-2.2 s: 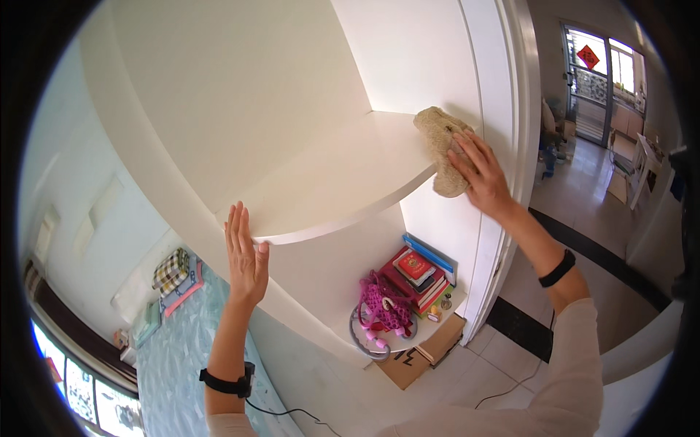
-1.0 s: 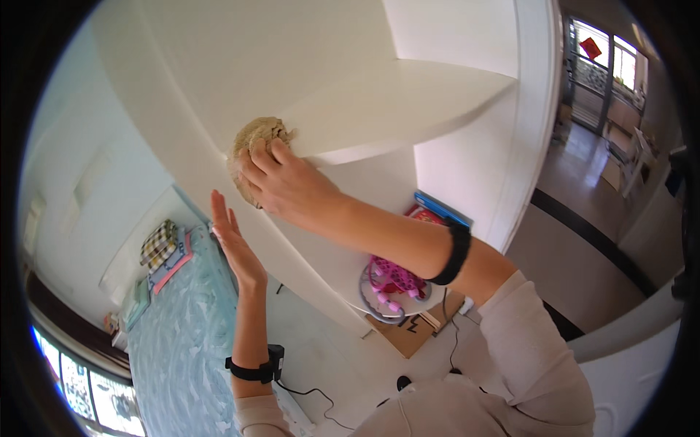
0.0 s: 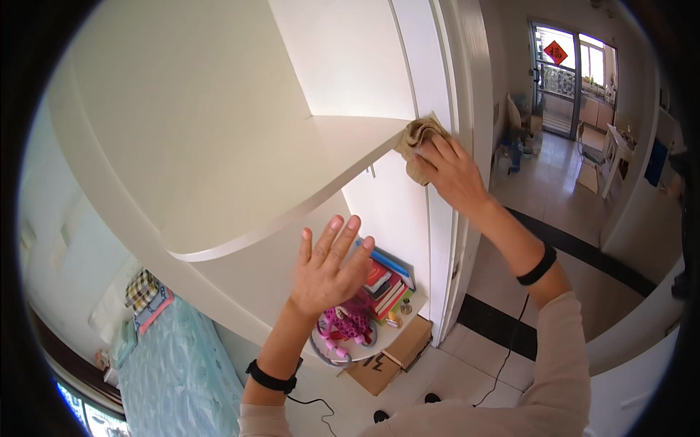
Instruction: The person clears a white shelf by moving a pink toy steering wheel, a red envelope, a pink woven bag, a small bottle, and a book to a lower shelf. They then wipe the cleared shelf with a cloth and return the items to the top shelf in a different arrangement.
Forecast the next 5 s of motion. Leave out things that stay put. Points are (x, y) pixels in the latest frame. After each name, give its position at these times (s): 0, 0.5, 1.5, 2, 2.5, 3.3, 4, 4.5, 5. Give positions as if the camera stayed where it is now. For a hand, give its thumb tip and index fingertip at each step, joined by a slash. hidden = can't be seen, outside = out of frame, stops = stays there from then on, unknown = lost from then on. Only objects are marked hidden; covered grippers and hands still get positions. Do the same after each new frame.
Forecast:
beige cleaning cloth: (420, 145) (428, 230) (436, 292) (351, 371) (315, 381) (315, 332) (306, 336) stops
left hand: (365, 258)/(371, 234) (401, 264)/(414, 244) (401, 366)/(398, 340) (331, 371)/(337, 365) (296, 373)/(301, 371) (316, 340)/(305, 331) (325, 344)/(308, 330) (343, 326)/(336, 315) (345, 306)/(346, 311)
right hand: (431, 166)/(421, 157) (440, 248)/(433, 239) (440, 300)/(428, 295) (342, 366)/(335, 351) (333, 379)/(328, 359) (339, 365)/(340, 360) (348, 316)/(356, 300) (354, 314)/(357, 307) (349, 308)/(356, 305)

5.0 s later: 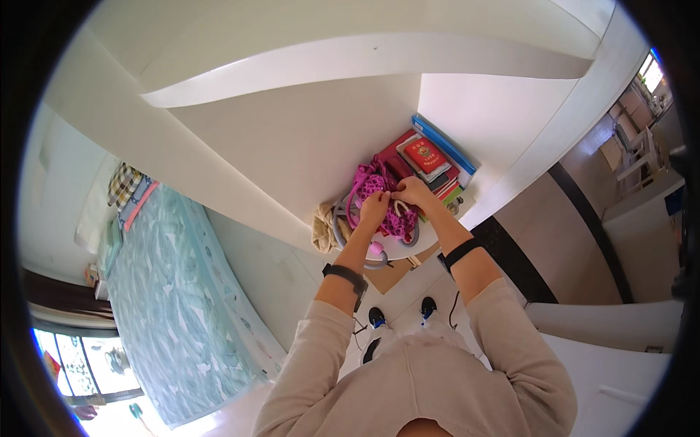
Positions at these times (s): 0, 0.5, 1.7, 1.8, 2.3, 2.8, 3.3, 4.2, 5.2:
pink woven bag: (380, 197) (382, 200) (366, 210) (362, 210) (355, 221) (354, 230) (355, 225) (301, 266) (351, 246)
crumpled white-green plastic bag: hidden hidden (370, 210) (370, 210) (367, 223) (388, 214) (438, 199) (380, 212) (380, 212)
left hand: (388, 191)/(384, 197) (388, 203)/(383, 202) (348, 232)/(336, 216) (342, 236)/(330, 219) (342, 246)/(328, 227) (332, 249)/(322, 232) (320, 249)/(319, 235) (279, 297)/(286, 287) (321, 271)/(321, 260)
right hand: (391, 194)/(398, 193) (398, 192)/(405, 188) (410, 195)/(419, 197) (410, 196)/(419, 199) (366, 230)/(378, 211) (398, 217)/(394, 200) (450, 183)/(448, 172) (375, 228)/(376, 219) (382, 184)/(383, 168)

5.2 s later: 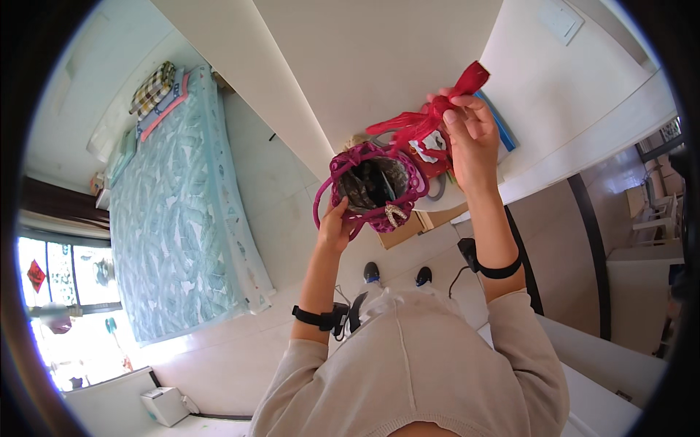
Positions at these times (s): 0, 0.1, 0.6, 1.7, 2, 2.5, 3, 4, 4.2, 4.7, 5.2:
pink woven bag: (375, 186) (380, 189) (380, 189) (385, 191) (380, 188) (378, 195) (381, 194) (435, 236) (440, 222) (467, 210) (405, 231)
red ribbon: (432, 113) (421, 124) (379, 174) (397, 192) hidden hidden hidden hidden hidden hidden hidden
left hand: (343, 198)/(346, 188) (348, 199)/(353, 190) (354, 202)/(354, 189) (369, 204)/(369, 193) (382, 209)/(377, 192) (377, 204)/(371, 198) (380, 203)/(377, 199) (412, 225)/(412, 216) (405, 214)/(407, 208) (441, 206)/(436, 132) (385, 220)/(376, 204)
right hand: (445, 113)/(451, 99) (437, 127)/(442, 116) (389, 196)/(385, 188) (409, 190)/(415, 175) (398, 200)/(399, 181) (394, 209)/(397, 191) (386, 220)/(397, 194) (455, 225)/(451, 203) (469, 245)/(484, 181) (495, 227)/(512, 198) (428, 259)/(436, 226)

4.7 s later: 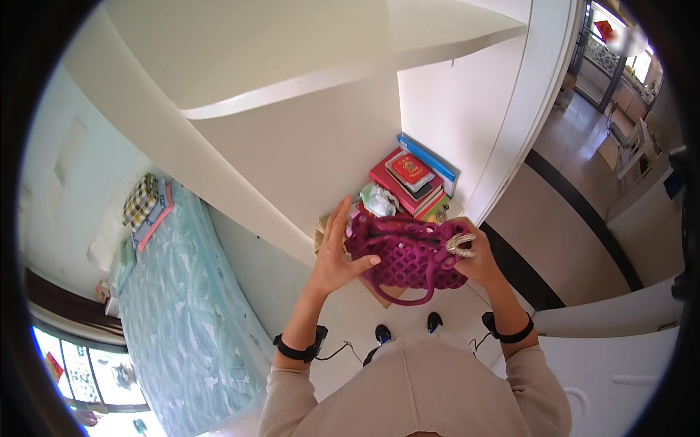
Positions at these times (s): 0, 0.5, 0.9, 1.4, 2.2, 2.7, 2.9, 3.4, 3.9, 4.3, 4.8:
pink woven bag: (405, 253) (374, 288) (387, 250) (440, 212) (427, 253) (360, 234) (354, 230) (361, 233) (361, 233) (356, 229) (449, 204)
left hand: (381, 258)/(353, 203) (356, 284)/(347, 273) (349, 256)/(329, 244) (384, 248)/(379, 238) (418, 262)/(397, 236) (351, 234)/(336, 227) (358, 238)/(341, 232) (373, 243)/(350, 227) (366, 232)/(351, 224) (356, 243)/(351, 232) (428, 287)/(436, 270)
right hand: (440, 257)/(443, 227) (397, 305)/(393, 275) (410, 256)/(415, 236) (465, 220)/(477, 205) (449, 279)/(456, 254) (372, 252)/(380, 231) (368, 251)/(372, 231) (397, 219)/(388, 210) (388, 228)/(390, 216) (375, 245)/(379, 225) (515, 229)/(534, 194)

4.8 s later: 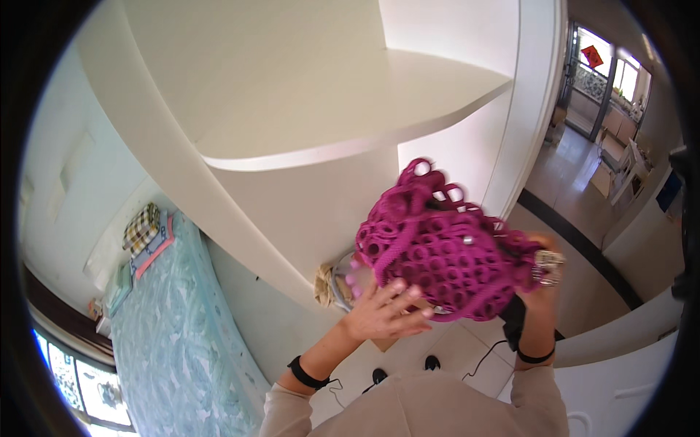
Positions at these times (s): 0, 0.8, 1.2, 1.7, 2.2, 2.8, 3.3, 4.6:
pink woven bag: (443, 251) (450, 46) (423, 45) (446, 64) stops
red envelope: (385, 266) (385, 266) (385, 266) (385, 266) (385, 266) (385, 266) (376, 266) (416, 236)
grey ring with pink rollers: (360, 285) (360, 285) (360, 285) (360, 285) (360, 285) (358, 287) (359, 288) (390, 306)
left hand: (425, 326)/(431, 310) (475, 106)/(455, 63) (484, 102)/(444, 66) (454, 268)/(444, 206) (381, 330)/(371, 313) (361, 309)/(341, 298) (358, 304)/(354, 304) (408, 259)/(404, 244)
right hand: (502, 270)/(520, 238) (453, 43)/(475, 15) (449, 62)/(467, 34) (503, 202)/(513, 178) (393, 296)/(391, 289) (384, 271)/(381, 268) (391, 258)/(389, 244) (443, 248)/(449, 233)

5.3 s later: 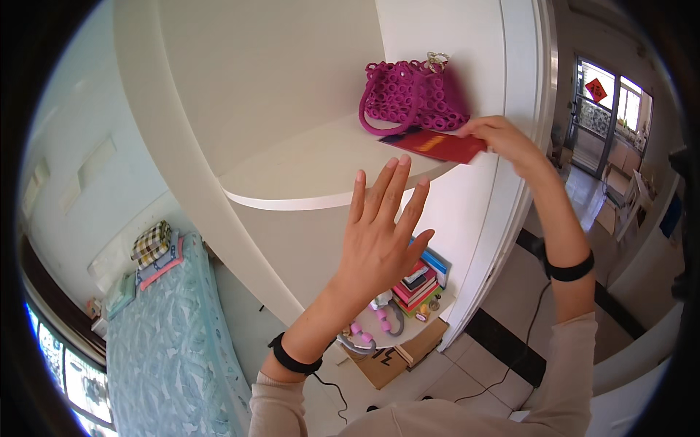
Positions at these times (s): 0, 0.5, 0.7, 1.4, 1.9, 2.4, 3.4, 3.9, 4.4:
red envelope: (435, 145) (391, 139) (374, 134) (383, 137) (390, 140) (390, 140) (390, 140) hidden hidden
small stack of booklets with red cover: (416, 272) (416, 272) (416, 272) (416, 272) (416, 272) (400, 266) (418, 277) (361, 144) (329, 128)
left hand: (425, 233)/(429, 177) (419, 256)/(438, 221) (420, 262)/(440, 235) (377, 349)/(370, 324) (403, 312)/(393, 299) (413, 287)/(399, 272) (422, 299)/(418, 283) (373, 141)/(365, 131) (322, 118)/(304, 112)
right hand: (473, 130)/(462, 137) (412, 133)/(429, 157) (391, 132)/(418, 155) (418, 292)/(422, 285) (423, 267)/(428, 272) (409, 262)/(415, 266) (433, 304)/(444, 272) (405, 163)/(389, 132) (358, 125)/(335, 119)

